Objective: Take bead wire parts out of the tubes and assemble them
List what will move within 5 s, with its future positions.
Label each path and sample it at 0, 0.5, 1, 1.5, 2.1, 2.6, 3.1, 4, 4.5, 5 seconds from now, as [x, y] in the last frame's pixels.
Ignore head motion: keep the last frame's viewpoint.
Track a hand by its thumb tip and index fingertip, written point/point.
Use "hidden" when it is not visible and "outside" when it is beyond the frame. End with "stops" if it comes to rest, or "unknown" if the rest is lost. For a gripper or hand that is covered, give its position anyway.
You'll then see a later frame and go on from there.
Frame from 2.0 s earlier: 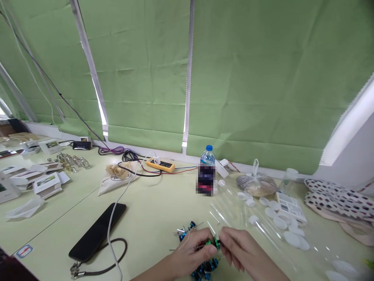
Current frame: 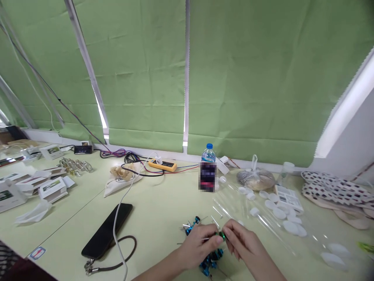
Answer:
green bead wire part: [222, 235] [227, 250] [225, 247] [230, 246] [216, 233] [218, 227] [219, 221] [208, 219] [202, 217] [202, 217]
blue bead wire part: hidden hidden hidden hidden hidden hidden [198, 220] [208, 218] [216, 221] [211, 221]
black knob screw: hidden [234, 256] [233, 251] [249, 253] [265, 255] [268, 253] stops
left hand: [221, 233]/[211, 243] [224, 234]/[217, 257] [222, 231]/[218, 258] [227, 236]/[223, 257] [221, 237]/[213, 239] [216, 248]/[204, 247] [206, 227]/[199, 221] [206, 208]/[199, 215] [212, 242]/[209, 210] [208, 223]/[209, 226]
right hand: [227, 228]/[225, 241] [245, 276]/[234, 252] [244, 269]/[233, 255] [235, 245]/[231, 252] [267, 254]/[267, 255] [211, 235]/[210, 240] [229, 212]/[229, 222] [212, 216]/[211, 233] [216, 212]/[225, 231] [215, 220]/[214, 222]

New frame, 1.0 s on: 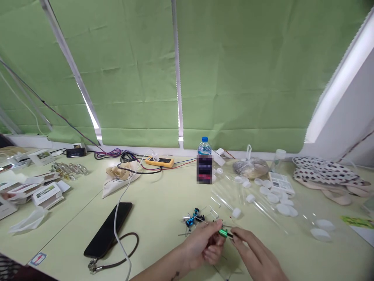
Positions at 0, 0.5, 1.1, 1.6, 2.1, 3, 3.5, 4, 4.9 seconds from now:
green bead wire part: [223, 233] [228, 231] [215, 221] [216, 215] [217, 210] [206, 209] [201, 208] stops
blue bead wire part: hidden hidden hidden hidden [197, 211] [207, 208] [214, 210] [209, 210] [212, 214]
black knob screw: [231, 236] [246, 236] [260, 236] [263, 233] stops
left hand: [220, 218]/[218, 244] [225, 223]/[222, 243] [220, 224]/[212, 227] [215, 235]/[204, 235] [205, 216]/[199, 211] [203, 199]/[198, 206] [211, 229]/[207, 200] [207, 213]/[208, 215] [213, 218]/[210, 215]
right hand: [242, 250]/[232, 239] [233, 230]/[229, 237] [262, 235]/[262, 236] [210, 224]/[208, 228] [226, 200]/[226, 210] [210, 206]/[210, 222] [214, 202]/[223, 218] [213, 209]/[213, 211] [216, 209]/[216, 207]

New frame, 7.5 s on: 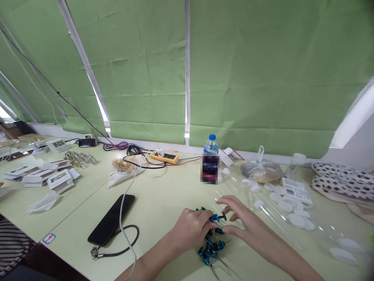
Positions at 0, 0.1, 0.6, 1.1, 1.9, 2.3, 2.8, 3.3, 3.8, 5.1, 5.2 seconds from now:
blue bead wire part: [214, 218] [215, 219] [202, 206] hidden hidden hidden hidden [182, 192] stops
blue bead wire part: hidden hidden hidden hidden hidden hidden hidden [208, 215] [218, 209] [213, 214] [215, 218]
black knob screw: [224, 216] [226, 214] [235, 205] [252, 233] [241, 229] [272, 249] [275, 250] [278, 253] hidden hidden hidden
left hand: [217, 224]/[214, 219] [217, 225]/[214, 220] [201, 208]/[199, 212] [181, 202]/[181, 199] [187, 206]/[188, 208] [194, 206]/[196, 203] [197, 208]/[196, 210] [215, 222]/[212, 214] [205, 212]/[204, 202] [211, 216]/[211, 216] [214, 219]/[211, 219]
right hand: [223, 221]/[219, 211] [223, 215]/[222, 215] [238, 204]/[236, 207] [277, 226]/[273, 227] [242, 221]/[243, 229] [272, 240]/[280, 254] [224, 212]/[227, 222] [212, 213]/[213, 218] [221, 204]/[225, 213] [218, 217]/[217, 206] [220, 211]/[224, 225]

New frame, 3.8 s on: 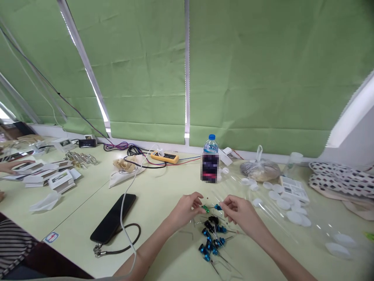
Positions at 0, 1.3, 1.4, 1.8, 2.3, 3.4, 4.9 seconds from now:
blue bead wire part: [218, 207] [213, 211] [215, 215] [215, 215] [213, 212] [214, 216] [217, 217]
left hand: [205, 210]/[204, 200] [211, 213]/[211, 214] [214, 216]/[211, 217] [212, 216]/[211, 215] [212, 215]/[210, 213] [212, 219]/[210, 213] [209, 216]/[211, 210]
right hand: [220, 202]/[225, 211] [217, 214]/[216, 203] [220, 209]/[224, 221] [220, 210]/[224, 222] [221, 213]/[220, 203] [219, 214]/[220, 212] [222, 213]/[225, 224]

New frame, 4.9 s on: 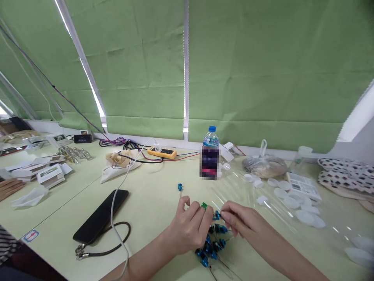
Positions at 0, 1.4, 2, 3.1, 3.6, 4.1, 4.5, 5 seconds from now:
blue bead wire part: [217, 215] [217, 216] [212, 212] [181, 201] [181, 203] [180, 205] stops
black knob screw: hidden [225, 216] [223, 213] [281, 240] stops
black bead wire part with knob: hidden hidden hidden hidden hidden hidden [226, 238] [230, 250]
left hand: [207, 214]/[210, 207] [207, 213]/[210, 207] [209, 211]/[204, 222] [180, 204]/[179, 203] [186, 205]/[184, 204] [198, 206]/[199, 212] [213, 233]/[219, 237] [226, 246]/[225, 250]
right hand: [223, 210]/[226, 223] [224, 204]/[223, 220] [224, 212]/[222, 217] [283, 234]/[290, 243] [256, 226]/[254, 230] [242, 235]/[238, 238] [228, 233]/[237, 259] [232, 245]/[244, 271]

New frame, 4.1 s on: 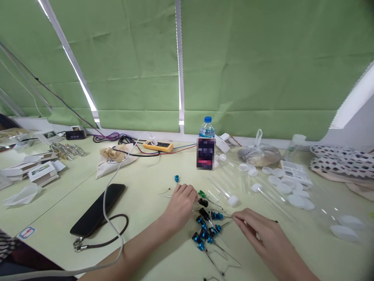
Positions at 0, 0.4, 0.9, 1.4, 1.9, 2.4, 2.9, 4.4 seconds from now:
black bead wire part with knob: hidden [222, 223] [225, 234] [229, 233] [228, 230] [227, 229] [228, 231] [230, 237]
left hand: [195, 195]/[196, 201] [210, 220]/[215, 223] [222, 231]/[221, 235] [222, 238]/[224, 230] [218, 233]/[221, 223] [217, 231]/[220, 222] [219, 233]/[221, 223] [222, 237]/[223, 227]
right hand: [237, 220]/[233, 223] [224, 219]/[232, 242] [227, 230]/[239, 252] [228, 235]/[223, 232] [230, 228]/[230, 235] [229, 233]/[226, 224] [227, 232]/[228, 231] [235, 226]/[239, 249]

